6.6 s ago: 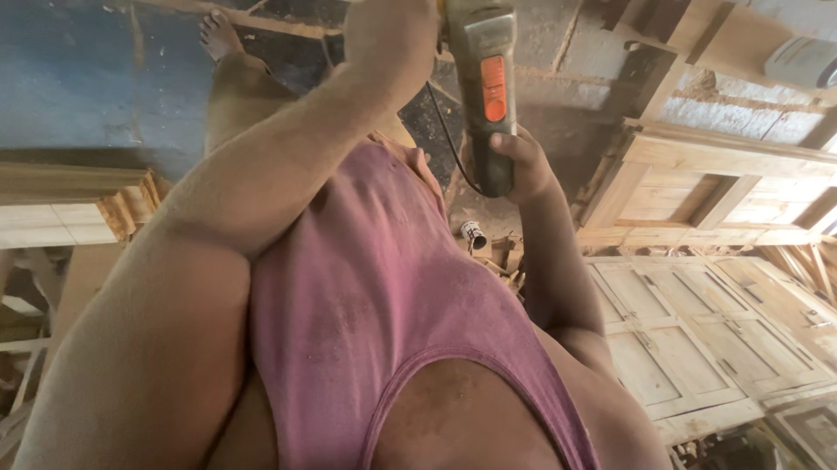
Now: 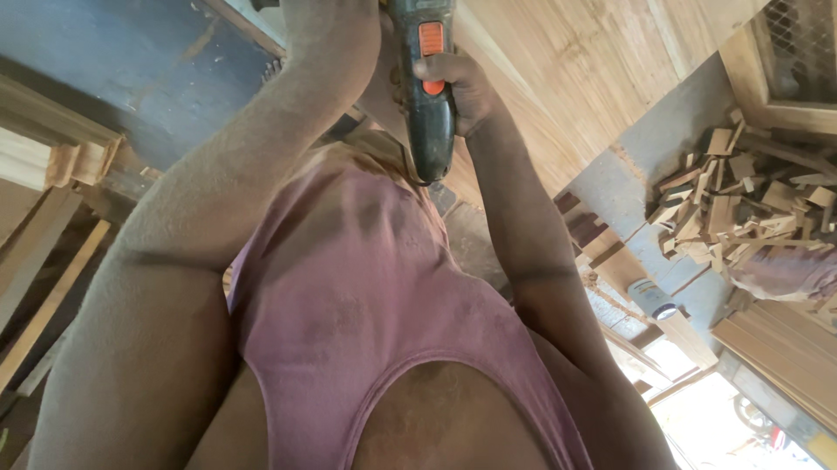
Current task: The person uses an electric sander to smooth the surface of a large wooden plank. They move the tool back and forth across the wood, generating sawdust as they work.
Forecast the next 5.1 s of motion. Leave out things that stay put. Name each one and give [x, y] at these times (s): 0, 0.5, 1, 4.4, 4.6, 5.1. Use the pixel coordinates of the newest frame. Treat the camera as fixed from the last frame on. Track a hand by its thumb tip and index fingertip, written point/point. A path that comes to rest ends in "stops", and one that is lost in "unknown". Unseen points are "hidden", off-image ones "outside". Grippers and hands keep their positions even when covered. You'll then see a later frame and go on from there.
electric sander with orange switch: [430, 55] [469, 105] [506, 149] outside outside [303, 80]
right hand: [424, 72]/[402, 54] [466, 121]/[448, 98] [503, 166]/[484, 141] outside [207, 18]/[198, 9] [296, 105]/[279, 86]

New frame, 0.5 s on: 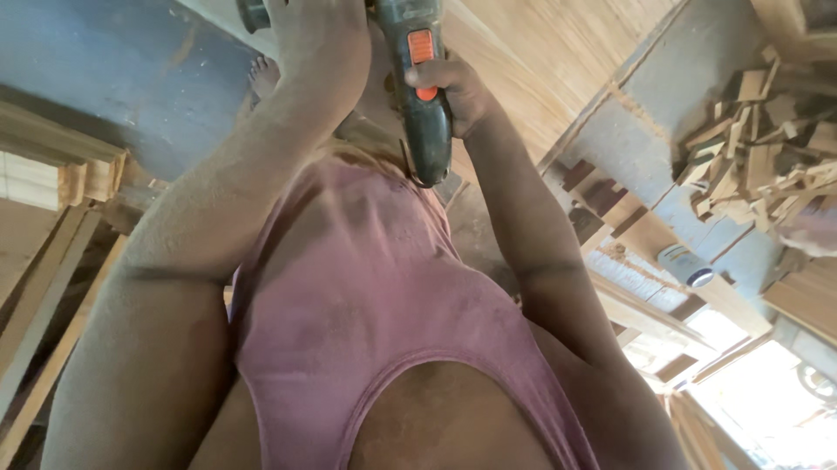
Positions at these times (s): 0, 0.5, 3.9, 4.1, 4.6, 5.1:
electric sander with orange switch: [421, 59] [472, 105] outside outside [230, 50] [324, 111]
left hand: [350, 19]/[357, 6] [416, 67]/[411, 38] outside outside [149, 42]/[112, 3] [253, 93]/[222, 52]
right hand: [416, 76]/[397, 54] [467, 123]/[448, 100] outside outside [224, 77]/[212, 62] [327, 134]/[307, 117]

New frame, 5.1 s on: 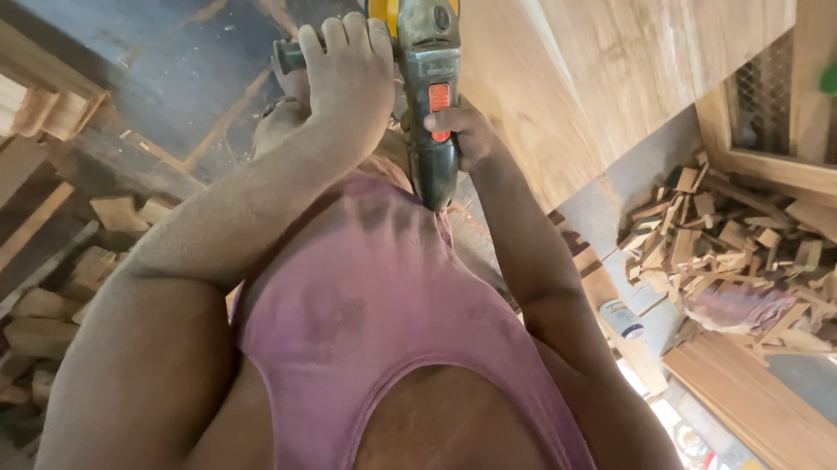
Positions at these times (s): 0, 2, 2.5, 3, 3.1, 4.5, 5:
electric sander with orange switch: [437, 102] outside outside outside outside outside outside
right hand: [436, 123]/[412, 103] outside outside outside outside outside outside

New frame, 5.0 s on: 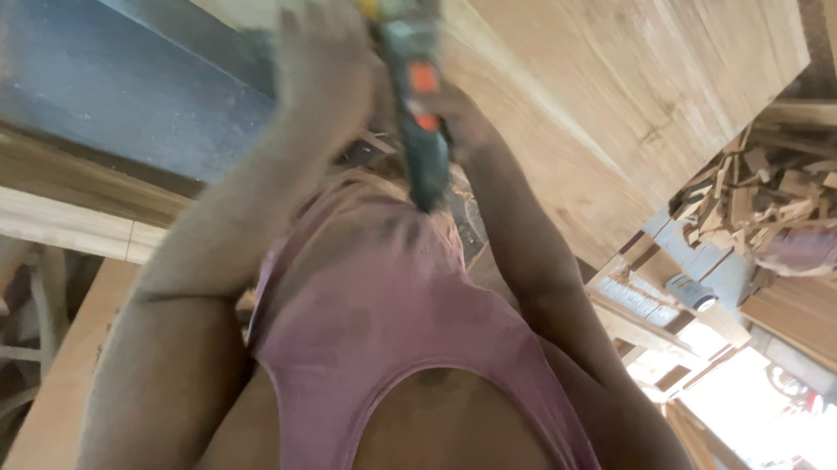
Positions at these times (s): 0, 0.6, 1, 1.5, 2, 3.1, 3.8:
electric sander with orange switch: [421, 86] [416, 55] [454, 84] [507, 133] [547, 162] [616, 228] [641, 259]
left hand: [377, 67]/[360, 19] [350, 34]/[346, 12] [386, 52]/[390, 33] [451, 102]/[454, 84] [496, 136]/[503, 117] [582, 203]/[592, 176] [617, 229]/[633, 208]
right hand: [419, 101]/[401, 71] [411, 62]/[394, 52] [451, 97]/[432, 88] [507, 148]/[486, 131] [549, 179]/[526, 155] [622, 243]/[604, 221] [643, 271]/[630, 252]

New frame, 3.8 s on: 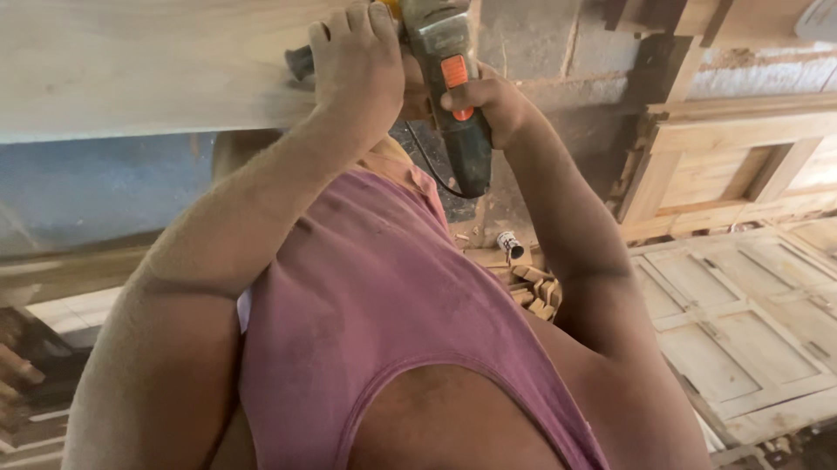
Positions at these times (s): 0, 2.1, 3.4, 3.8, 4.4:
electric sander with orange switch: [454, 81] [403, 137] [244, 187] [145, 205] [23, 199]
right hand: [451, 101]/[432, 80] [392, 145]/[385, 118] [225, 211]/[222, 184] [123, 235]/[112, 200] outside/[8, 191]

